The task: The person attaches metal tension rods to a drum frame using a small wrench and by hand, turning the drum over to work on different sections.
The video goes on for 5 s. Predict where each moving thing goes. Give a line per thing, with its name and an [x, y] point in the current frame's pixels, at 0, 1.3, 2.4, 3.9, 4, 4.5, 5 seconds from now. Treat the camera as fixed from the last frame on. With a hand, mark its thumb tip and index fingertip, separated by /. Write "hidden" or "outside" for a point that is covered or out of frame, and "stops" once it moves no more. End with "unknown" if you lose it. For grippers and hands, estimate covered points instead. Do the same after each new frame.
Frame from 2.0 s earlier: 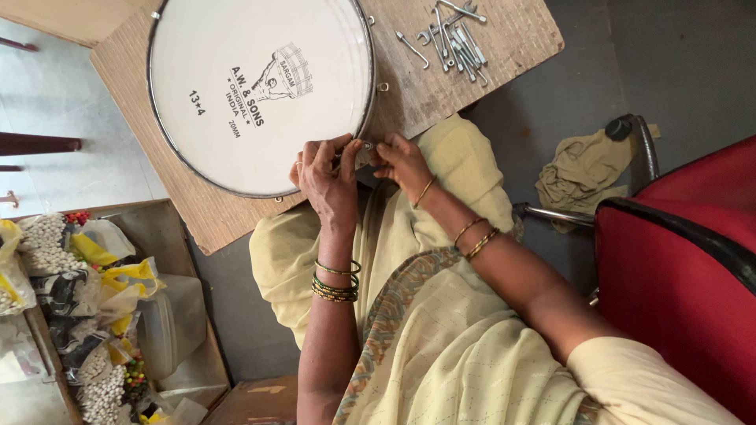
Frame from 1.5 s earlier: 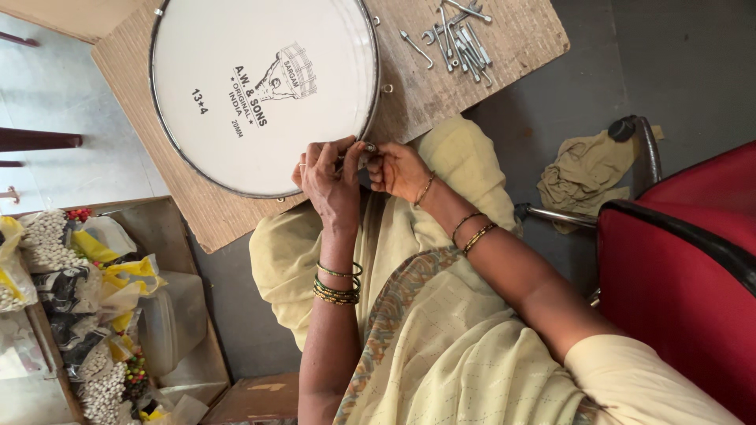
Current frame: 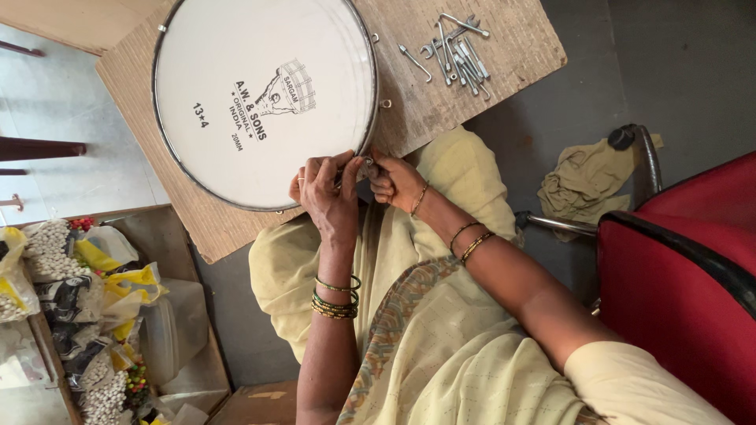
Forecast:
right hand: [376, 147]/[376, 170] [375, 158]/[369, 170] [372, 159]/[372, 172] [375, 162]/[373, 171] [372, 160]/[370, 169] stops

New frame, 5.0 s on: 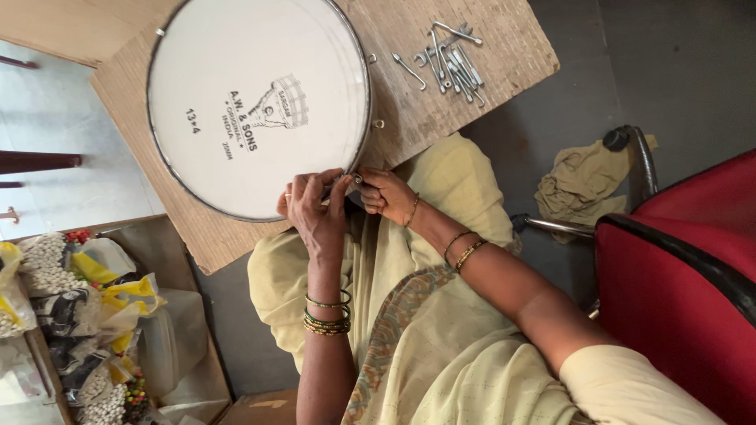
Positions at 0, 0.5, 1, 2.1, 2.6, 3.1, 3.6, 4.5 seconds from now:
steel drum with white head: [259, 104] [264, 106] [255, 107] [240, 117] [236, 116] [245, 118] [245, 116] [277, 105]
left hand: [349, 176]/[337, 172] [351, 178]/[341, 174] [346, 183]/[335, 178] [335, 185]/[327, 183] [333, 185]/[326, 183] [335, 184]/[328, 181] [338, 185]/[329, 183] [244, 204]/[224, 217]
right hand: [363, 170]/[363, 181] [363, 171]/[366, 182] [364, 172]/[361, 181] [364, 160]/[360, 169] [365, 161]/[363, 168] [364, 166]/[361, 173] [363, 169]/[362, 175] [417, 63]/[410, 61]

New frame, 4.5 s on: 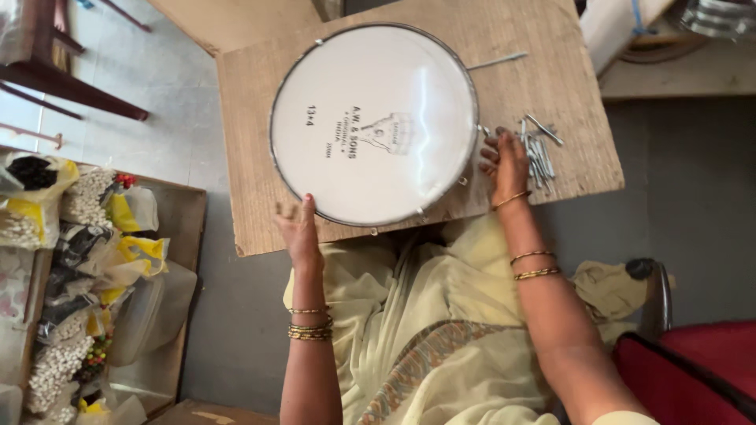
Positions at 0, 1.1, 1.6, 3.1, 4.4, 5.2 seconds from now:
steel drum with white head: [374, 126] [363, 168] [368, 177] [364, 165] [348, 142] [349, 146]
hooked metal tension rod: [419, 213] [368, 283] [368, 275] [347, 242] [352, 276] [347, 279]
left hand: [310, 197]/[280, 203] [328, 245]/[371, 231] [354, 249]/[392, 249] [299, 119]/[288, 88] [289, 176]/[269, 150] [294, 176]/[281, 160]
right hand: [504, 139]/[497, 135] [372, 159]/[364, 147] [333, 158]/[323, 151] [393, 254]/[405, 205] [575, 152]/[579, 141] [530, 155]/[539, 152]

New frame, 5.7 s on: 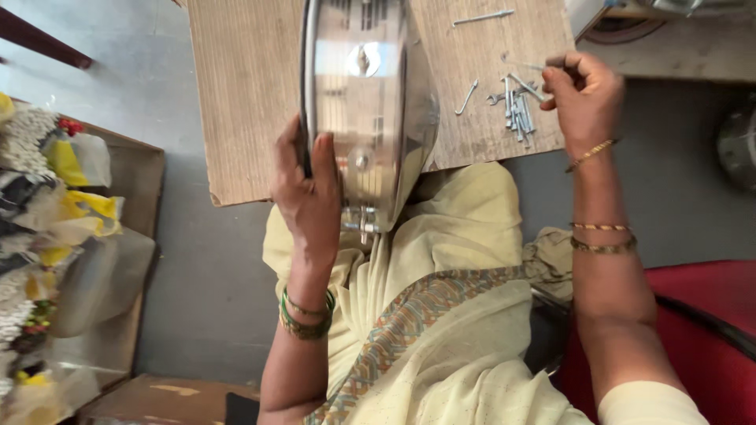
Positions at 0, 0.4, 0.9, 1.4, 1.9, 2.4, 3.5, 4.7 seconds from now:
steel drum with white head: [366, 106] [364, 118] [364, 120] [353, 122] [356, 118] [358, 114] [368, 117] [369, 120]
hooked metal tension rod: [358, 227] [357, 223] [362, 226] [363, 224] [376, 222] stops
hooked metal tension rod: [526, 65] [421, 157] [352, 162] [341, 150] [368, 139] [401, 139] [369, 139] [362, 144]
left hand: [323, 139]/[306, 119] [319, 135]/[305, 106] [333, 131]/[310, 99] [334, 153]/[294, 111] [352, 153]/[314, 106] [354, 154]/[315, 111] [353, 154]/[325, 130] [347, 160]/[318, 136]
right hand: [549, 71]/[548, 65] [438, 140]/[433, 119] [362, 154]/[337, 140] [345, 133]/[336, 120] [369, 125]/[366, 108] [422, 142]/[434, 124] [401, 146]/[411, 131] [393, 153]/[406, 132]

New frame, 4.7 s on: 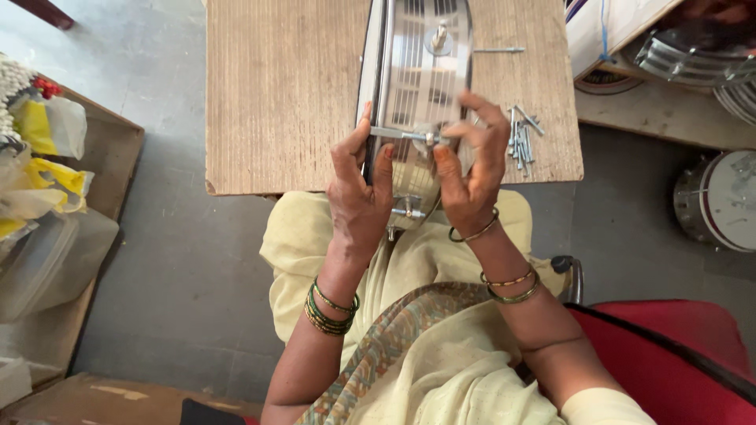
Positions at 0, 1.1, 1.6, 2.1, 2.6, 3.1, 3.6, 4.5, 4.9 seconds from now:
steel drum with white head: [416, 112] [424, 104] [423, 102] [419, 101] [415, 99] [410, 97] [409, 101] [396, 113] [393, 111]
hooked metal tension rod: [408, 213] [408, 219] [407, 214] [404, 210] [401, 211] [395, 208] [391, 208] [385, 216] [383, 216]
hooked metal tension rod: [405, 135] [418, 144] [410, 139] [404, 135] [398, 135] [395, 129] [392, 129] [386, 137] [384, 136]
left hand: [386, 149]/[363, 121] [394, 155]/[377, 129] [392, 151]/[372, 122] [384, 150]/[365, 119] [379, 150]/[359, 119] [374, 143]/[353, 112] [373, 145]/[353, 113] [367, 151]/[343, 114] [362, 153]/[340, 116]
right hand: [437, 147]/[448, 130] [453, 159]/[459, 142] [443, 150]/[446, 139] [434, 147]/[436, 136] [423, 145]/[432, 135] [417, 142]/[428, 130] [416, 140]/[425, 128] [406, 148]/[419, 139] [405, 143]/[414, 135]

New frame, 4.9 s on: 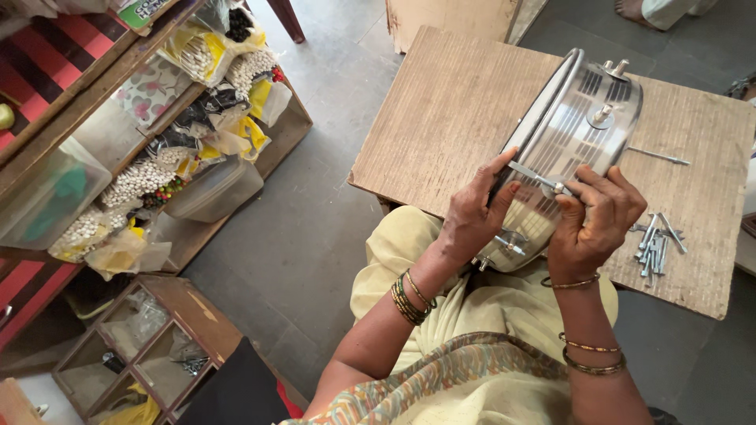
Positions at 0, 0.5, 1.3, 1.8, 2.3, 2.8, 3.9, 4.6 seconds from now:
steel drum with white head: [560, 159] [562, 165] [587, 158] [593, 158] [585, 162] [577, 158] [550, 189] [545, 199]
hooked metal tension rod: [509, 244] [493, 244] [511, 249] [519, 251] [513, 249] [509, 249] [482, 256] [480, 258]
hooked metal tension rod: [540, 178] [526, 196] [529, 206] [532, 206] [529, 205] [522, 203] [523, 224] [522, 227]
hooked metal tension rod: hidden hidden hidden [683, 263] [683, 263] [675, 258] [590, 111] [569, 144]
left hand: [514, 185]/[510, 148] [524, 151]/[501, 107] [555, 132]/[551, 116] [563, 129]/[549, 118] [555, 130]/[548, 119] [545, 130]/[541, 117] [540, 156]/[539, 124] [537, 159]/[536, 122]
right hand: [557, 191]/[567, 188] [536, 207]/[548, 202] [656, 318]/[662, 313] [638, 275]/[642, 279] [642, 268]/[647, 264] [653, 280]/[661, 275] [561, 89]/[566, 80] [542, 110]/[546, 106]

